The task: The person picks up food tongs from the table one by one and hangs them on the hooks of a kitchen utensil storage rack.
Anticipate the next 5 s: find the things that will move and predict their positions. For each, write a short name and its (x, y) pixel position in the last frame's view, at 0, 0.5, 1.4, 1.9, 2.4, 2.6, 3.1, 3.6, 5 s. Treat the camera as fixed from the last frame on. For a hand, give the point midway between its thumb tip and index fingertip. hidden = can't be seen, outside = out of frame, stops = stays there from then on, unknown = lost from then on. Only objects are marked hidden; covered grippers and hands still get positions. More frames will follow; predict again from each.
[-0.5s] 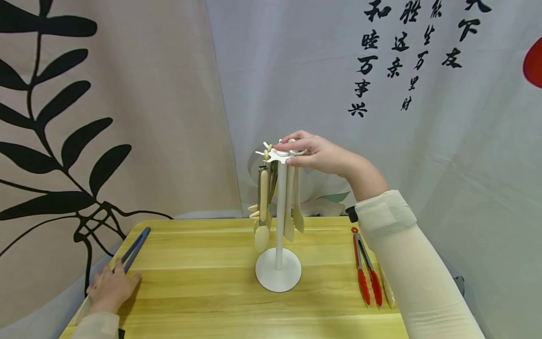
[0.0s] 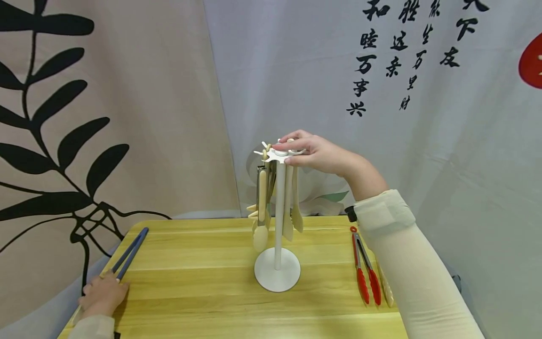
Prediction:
blue tongs with white tips: (115, 272) (115, 272) (122, 262) (126, 256) (141, 242) (148, 238) (156, 233) (164, 226) (180, 213)

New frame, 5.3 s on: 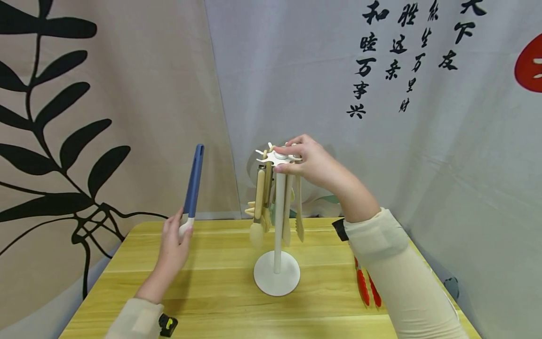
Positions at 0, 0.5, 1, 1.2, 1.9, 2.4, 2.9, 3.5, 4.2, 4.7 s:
blue tongs with white tips: (190, 209) (198, 203) (207, 199) (214, 198) (228, 201) (233, 206) (237, 203) (243, 201) (250, 203) (256, 203)
left hand: (182, 217) (191, 212) (201, 208) (207, 208) (220, 212) (223, 219) (226, 217) (232, 217) (241, 221) (250, 221)

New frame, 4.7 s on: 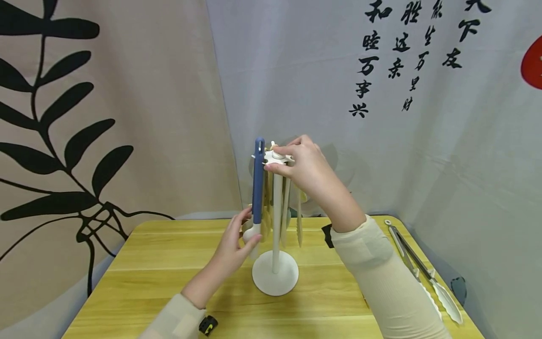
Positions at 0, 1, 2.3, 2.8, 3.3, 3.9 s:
left hand: (252, 220) (252, 216) (240, 153) (273, 144) (278, 154) (274, 160)
right hand: (264, 158) (270, 158) (329, 214) (335, 240) (338, 247) (339, 250)

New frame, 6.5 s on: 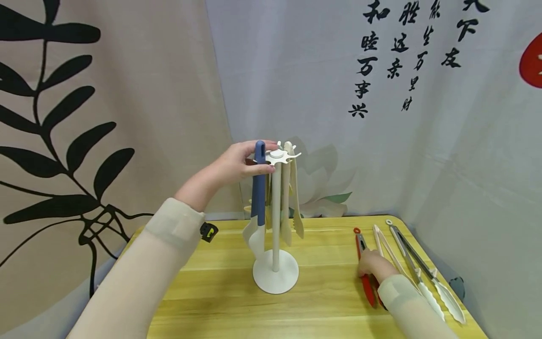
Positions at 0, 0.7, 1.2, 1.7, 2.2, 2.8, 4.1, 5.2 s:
red and steel tongs: hidden (363, 262) (357, 257) (350, 245) (342, 234) (335, 221) (324, 203) (318, 198)

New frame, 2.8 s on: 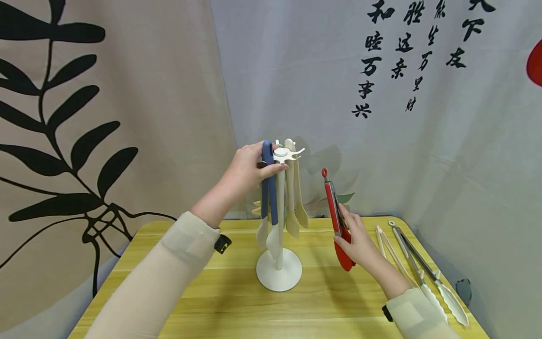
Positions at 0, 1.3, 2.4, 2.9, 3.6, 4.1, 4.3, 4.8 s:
red and steel tongs: (338, 221) (327, 203) (321, 198) (319, 197) (315, 199) (313, 200) (311, 201) (305, 201)
right hand: (332, 221) (320, 206) (315, 202) (314, 201) (310, 202) (308, 203) (306, 205) (300, 207)

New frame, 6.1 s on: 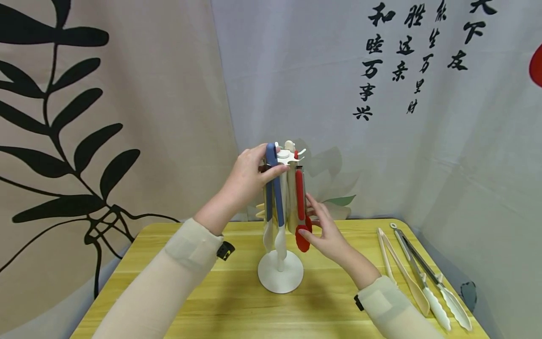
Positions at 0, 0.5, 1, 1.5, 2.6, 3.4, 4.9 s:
right hand: (298, 212) (301, 217) (328, 224) (357, 231) (381, 245) (381, 254) (386, 266)

